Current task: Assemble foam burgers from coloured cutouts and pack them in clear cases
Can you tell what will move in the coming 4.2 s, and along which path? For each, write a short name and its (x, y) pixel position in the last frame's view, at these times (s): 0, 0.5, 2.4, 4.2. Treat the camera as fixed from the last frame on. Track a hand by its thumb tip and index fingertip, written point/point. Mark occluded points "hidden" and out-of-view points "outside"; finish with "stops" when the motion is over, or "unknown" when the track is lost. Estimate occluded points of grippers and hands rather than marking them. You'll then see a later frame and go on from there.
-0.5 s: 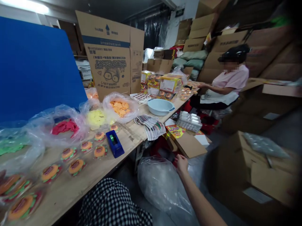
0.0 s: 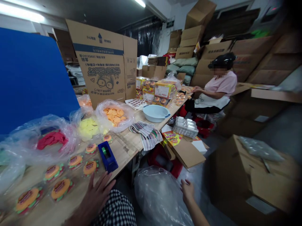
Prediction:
stack of clear plastic cases: (186, 127) (186, 127) (190, 119) (300, 167)
flat yellow printed burger carton: (172, 137) (172, 137) (172, 137) (174, 127)
left hand: (113, 194)/(116, 182) (106, 187)/(113, 177) (185, 121)/(182, 120) (192, 125)/(190, 123)

